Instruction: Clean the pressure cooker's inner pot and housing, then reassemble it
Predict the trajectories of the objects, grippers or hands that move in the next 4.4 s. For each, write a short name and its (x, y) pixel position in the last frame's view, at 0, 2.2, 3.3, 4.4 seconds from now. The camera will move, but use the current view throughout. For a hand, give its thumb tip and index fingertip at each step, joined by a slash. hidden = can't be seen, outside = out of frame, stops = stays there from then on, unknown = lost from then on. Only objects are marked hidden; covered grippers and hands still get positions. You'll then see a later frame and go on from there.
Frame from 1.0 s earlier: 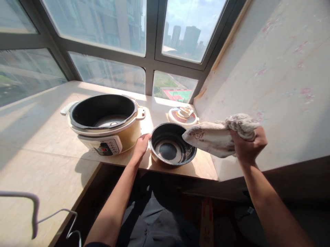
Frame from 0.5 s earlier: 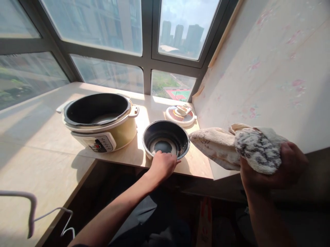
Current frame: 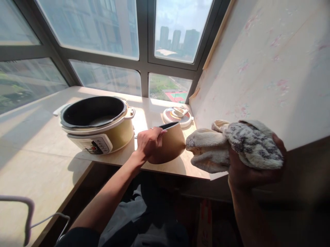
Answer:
gold inner pot with black lining: (166, 143) (172, 122) hidden (157, 141)
stained grey-white cloth: (235, 145) hidden (154, 143) (182, 141)
left hand: (163, 131)/(161, 134) (138, 124)/(146, 117) unknown

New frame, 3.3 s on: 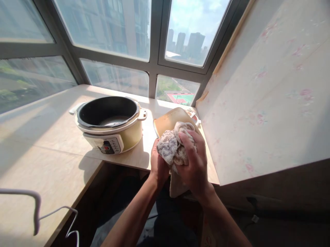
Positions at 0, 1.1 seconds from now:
stained grey-white cloth: (175, 146) (195, 144)
right hand: (177, 152)/(177, 134) (197, 130)/(202, 121)

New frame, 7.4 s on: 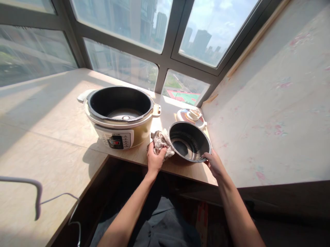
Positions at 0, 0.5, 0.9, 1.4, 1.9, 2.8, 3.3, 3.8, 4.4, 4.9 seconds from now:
gold inner pot with black lining: (189, 143) (192, 146) (193, 145) (193, 144) (193, 146) (193, 148) (195, 149) (189, 142) (192, 146) (192, 147)
stained grey-white cloth: (161, 143) (164, 138) (167, 143) (164, 139) (168, 131) (175, 124) (174, 128) (213, 153) (203, 162) (185, 146)
left hand: (165, 147)/(160, 143) (165, 141)/(162, 136) (165, 146)/(165, 143) (163, 141)/(161, 139) (167, 132)/(166, 130) (172, 126)/(172, 125) (170, 132)/(170, 129) (211, 155)/(217, 150) (200, 165)/(205, 165) (187, 147)/(184, 148)
right hand: (202, 156)/(202, 149) (208, 151)/(205, 145) (206, 142)/(200, 136) (201, 139)/(205, 133) (205, 142)/(204, 131) (200, 136)/(198, 127) (203, 134)/(199, 130) (204, 132)/(203, 130) stops

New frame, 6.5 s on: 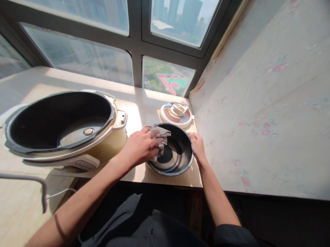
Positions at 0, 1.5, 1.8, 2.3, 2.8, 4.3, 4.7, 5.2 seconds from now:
gold inner pot with black lining: (171, 150) (157, 151) (157, 151) (157, 151) (157, 151) (157, 151) (167, 149) (164, 144)
stained grey-white cloth: hidden (157, 156) (177, 140) (178, 142) (186, 131) (201, 170) (203, 165) (200, 165)
right hand: (189, 133)/(185, 135) (194, 134)/(189, 130) (187, 163)/(181, 130) (179, 146)/(185, 130) (186, 134)/(191, 119) (201, 166)/(201, 163) (205, 164)/(206, 160) (204, 166)/(207, 157)

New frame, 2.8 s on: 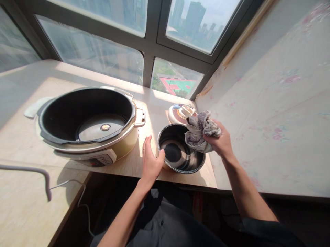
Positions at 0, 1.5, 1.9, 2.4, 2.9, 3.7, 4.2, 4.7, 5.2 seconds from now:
gold inner pot with black lining: (180, 150) (180, 150) (182, 148) (186, 142) (192, 145) (209, 154) (216, 140) (227, 151) (212, 156)
stained grey-white cloth: (201, 132) (211, 170) (212, 165) (211, 165) (201, 155) (219, 146) (198, 157) (208, 173) (211, 163)
left hand: (161, 149)/(152, 136) (169, 151)/(165, 137) (197, 172)/(193, 170) (191, 149)/(185, 153) (181, 135)/(184, 139) (176, 132)/(172, 138) (182, 125)/(170, 142) (188, 139)/(186, 149) (195, 155)/(193, 158)
right hand: (202, 135)/(206, 120) (211, 166)/(211, 163) (215, 164)/(215, 160) (216, 165)/(217, 157) (204, 167)/(213, 145) (220, 150)/(217, 138) (200, 152)/(195, 149) (214, 166)/(214, 155) (208, 160)/(209, 153)

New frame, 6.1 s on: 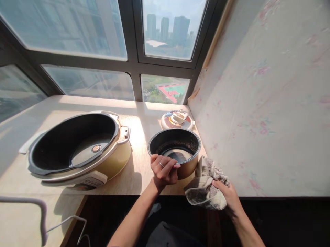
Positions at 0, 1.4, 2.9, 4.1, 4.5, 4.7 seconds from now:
gold inner pot with black lining: (174, 152) (194, 155) (182, 165) stops
stained grey-white cloth: (206, 185) (237, 186) (50, 128) (77, 133) (77, 134) (79, 131)
gold and white pressure cooker housing: (78, 151) (78, 151) (78, 151) (78, 151) (84, 157) (90, 157)
left hand: (176, 164)/(177, 164) (196, 178)/(196, 177) (45, 120)/(73, 116) (70, 137)/(69, 124) (71, 136)/(69, 125) (74, 134)/(72, 123)
right hand: (211, 179)/(210, 175) (245, 186)/(247, 174) (72, 158)/(53, 123) unknown

